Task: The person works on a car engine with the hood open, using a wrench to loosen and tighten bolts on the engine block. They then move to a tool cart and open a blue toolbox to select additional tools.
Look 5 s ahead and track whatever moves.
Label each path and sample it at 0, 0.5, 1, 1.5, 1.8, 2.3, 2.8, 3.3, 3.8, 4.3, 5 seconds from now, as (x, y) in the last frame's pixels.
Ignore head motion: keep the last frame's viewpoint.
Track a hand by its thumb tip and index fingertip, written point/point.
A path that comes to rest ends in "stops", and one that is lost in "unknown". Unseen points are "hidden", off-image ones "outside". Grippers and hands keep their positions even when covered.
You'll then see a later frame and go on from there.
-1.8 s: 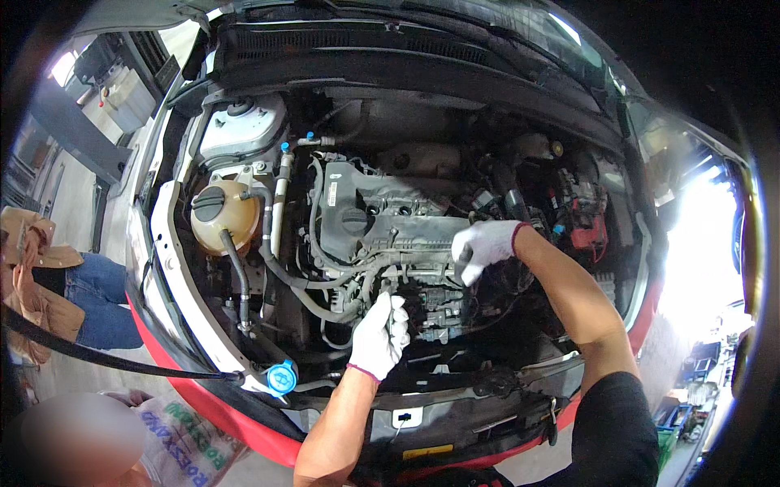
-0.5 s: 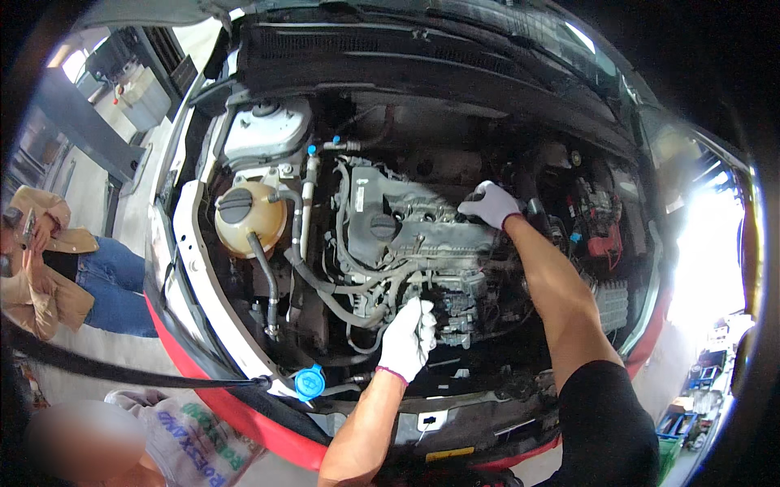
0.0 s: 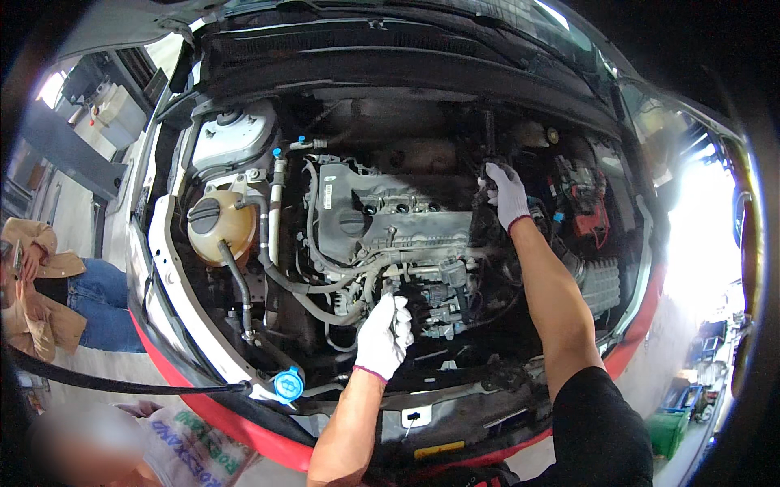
black ignition coil: (490, 152) (496, 171) (483, 226) (464, 285) (455, 258) (455, 258) (455, 258) (455, 258) (455, 258) (455, 258) hidden
black ignition coil: hidden hidden hidden hidden hidden hidden (475, 223) (556, 217) (473, 325) (465, 351) hidden
left hand: (385, 296)/(400, 302) (384, 297)/(401, 303) (385, 296)/(401, 303) (382, 294)/(398, 300) (386, 295)/(402, 301) (386, 297)/(402, 304) (387, 298)/(400, 306) (388, 296)/(403, 304) (376, 292)/(390, 297) (369, 299)/(407, 290) outside
right hand: (488, 165)/(490, 167) (496, 206)/(497, 189) (440, 267)/(435, 255) (449, 264)/(456, 264) (458, 185)/(474, 172) (479, 255)/(471, 258) (489, 254)/(476, 251) (554, 219)/(546, 202) (483, 332)/(476, 330) (490, 379)/(485, 372) outside

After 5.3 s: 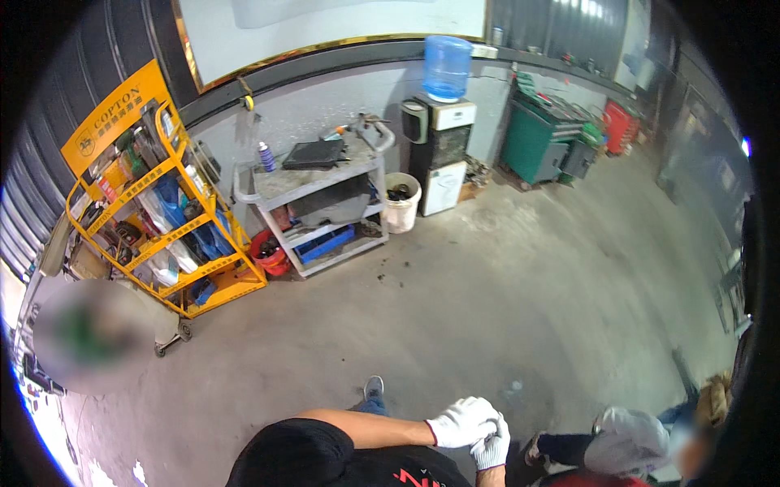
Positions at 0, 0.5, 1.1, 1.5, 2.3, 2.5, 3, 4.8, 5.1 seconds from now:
handful of small bolts: hidden hidden (312, 179) hidden hidden hidden hidden (296, 173) (296, 173)
blue plastic toolbox: (325, 242) (325, 242) (325, 242) (325, 242) (325, 242) (325, 242) (346, 198) hidden hidden
left hand: (489, 426)/(490, 419) (390, 277)/(382, 270) (309, 181)/(314, 180) (303, 182)/(297, 183) (335, 212)/(340, 223) (328, 216)/(339, 230) (319, 195)/(329, 203) (335, 195)/(344, 198) (348, 209)/(345, 206)
right hand: (500, 413)/(494, 413) (356, 254)/(359, 252) (349, 173)/(350, 176) (464, 287)/(460, 292) (376, 217)/(373, 220) (382, 217)/(377, 220) (363, 197)/(368, 202) (353, 187)/(358, 190) (351, 192)/(359, 194)

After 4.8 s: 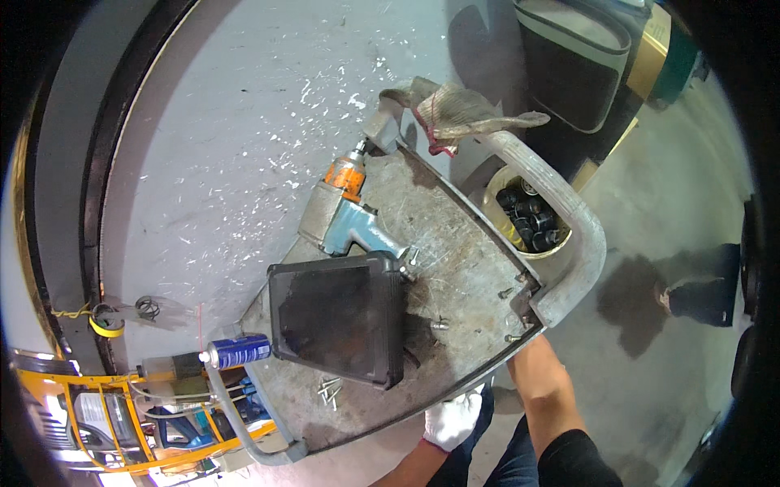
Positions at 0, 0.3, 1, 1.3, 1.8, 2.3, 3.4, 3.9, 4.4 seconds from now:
blue plastic toolbox: hidden hidden (596, 432) (625, 471) outside (290, 464) (247, 468) (302, 434) (308, 423)
black rugged tablet: (335, 319) (335, 319) (335, 319) (335, 319) (345, 301) (310, 321) stops
left hand: (442, 380)/(462, 371) (477, 386)/(468, 372) (465, 368)/(477, 362) (395, 403)/(407, 402) (307, 317)/(322, 322) (279, 359)/(295, 350) (269, 481)/(282, 449) (306, 419)/(337, 401) (306, 425)/(304, 370)
right hand: (459, 269)/(466, 256) (461, 291)/(474, 273) (613, 461)/(617, 431) outside/(649, 451) outside outside/(383, 440) (296, 422)/(298, 401) (395, 445)/(400, 438) (377, 441)/(393, 420)

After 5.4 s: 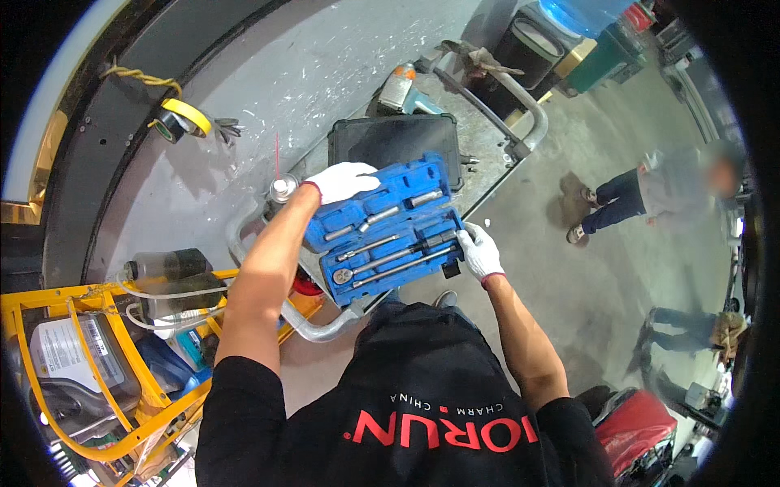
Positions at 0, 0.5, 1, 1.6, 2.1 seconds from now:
ratchet torque wrench: (395, 256) (394, 260) (446, 270) (476, 275) (457, 265)
long chrome socket: (380, 217) (380, 217) (387, 220) (324, 245) (381, 281)
left hand: (379, 185)/(377, 174) (375, 198)/(373, 193) (372, 223)/(370, 223) (343, 237)/(344, 244) (380, 288)/(375, 266)
right hand: (460, 234)/(463, 225) (419, 248)/(420, 241) (477, 261)/(473, 257) (448, 262)/(441, 251) (425, 274)/(420, 262)

